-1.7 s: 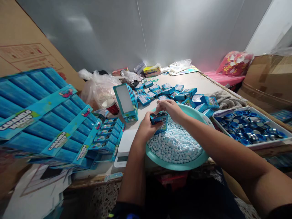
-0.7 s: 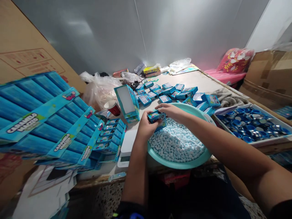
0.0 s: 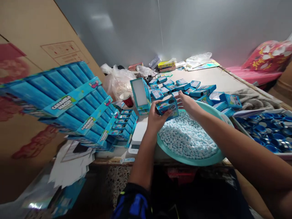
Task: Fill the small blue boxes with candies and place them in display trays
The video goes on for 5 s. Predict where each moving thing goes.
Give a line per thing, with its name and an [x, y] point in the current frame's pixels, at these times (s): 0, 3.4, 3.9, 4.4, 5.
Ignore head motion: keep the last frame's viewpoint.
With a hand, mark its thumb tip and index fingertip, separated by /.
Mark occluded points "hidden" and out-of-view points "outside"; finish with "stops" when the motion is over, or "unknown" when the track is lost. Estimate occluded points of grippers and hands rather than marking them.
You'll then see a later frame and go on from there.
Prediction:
small blue candy box: [167, 107] [139, 130] stops
left hand: [172, 109]/[163, 102] [119, 144]/[116, 142] [119, 144]/[117, 142] [117, 145]/[116, 145] [114, 147]/[113, 147]
right hand: [176, 90]/[171, 100] [178, 129]/[179, 131] [144, 119]/[144, 121] [152, 119]/[143, 119] [171, 133]/[169, 132]

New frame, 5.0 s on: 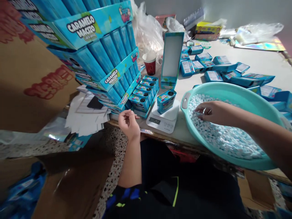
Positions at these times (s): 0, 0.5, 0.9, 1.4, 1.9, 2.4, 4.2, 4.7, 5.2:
right hand: [199, 116]/[195, 114] [203, 110]/[198, 110] [187, 89]/[180, 93] [177, 89]/[165, 96] [205, 103]/[199, 106] [201, 109]/[195, 110] [192, 101]/[195, 102] [191, 107]/[196, 105] [194, 105]/[195, 108]

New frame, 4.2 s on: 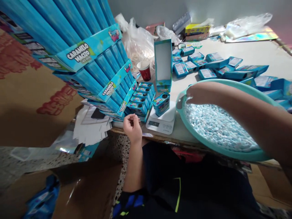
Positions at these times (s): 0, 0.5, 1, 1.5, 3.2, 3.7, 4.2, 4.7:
right hand: [187, 101]/[191, 101] [187, 106]/[192, 104] [189, 104]/[191, 107] [188, 106]/[191, 107] [195, 102]/[194, 106] [194, 98]/[195, 100] outside outside

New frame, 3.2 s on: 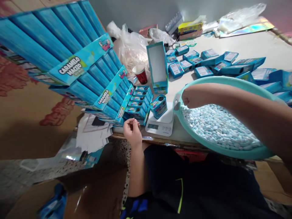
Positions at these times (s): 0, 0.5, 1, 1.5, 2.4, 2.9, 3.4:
small blue candy box: [158, 106] [158, 106] [158, 106] [158, 106] [135, 124] [137, 122] hidden
right hand: [192, 103]/[191, 107] [190, 99]/[191, 100] outside outside [222, 129]/[214, 121] [224, 129]/[213, 122] [223, 131]/[214, 124]

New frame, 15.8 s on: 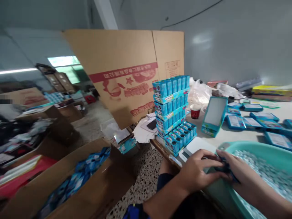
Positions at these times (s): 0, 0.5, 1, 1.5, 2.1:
handful of shiny blue round caps: [226, 168] [228, 165] [232, 170] [234, 165] [219, 152]
left hand: [230, 180]/[225, 165] [225, 178]/[224, 161] [240, 183]/[226, 167] [182, 141]/[181, 139] [175, 141]/[173, 136]
right hand: [216, 151]/[216, 156] [225, 173]/[220, 156] [221, 162]/[224, 159] [222, 146]/[229, 155] [208, 149]/[211, 153]

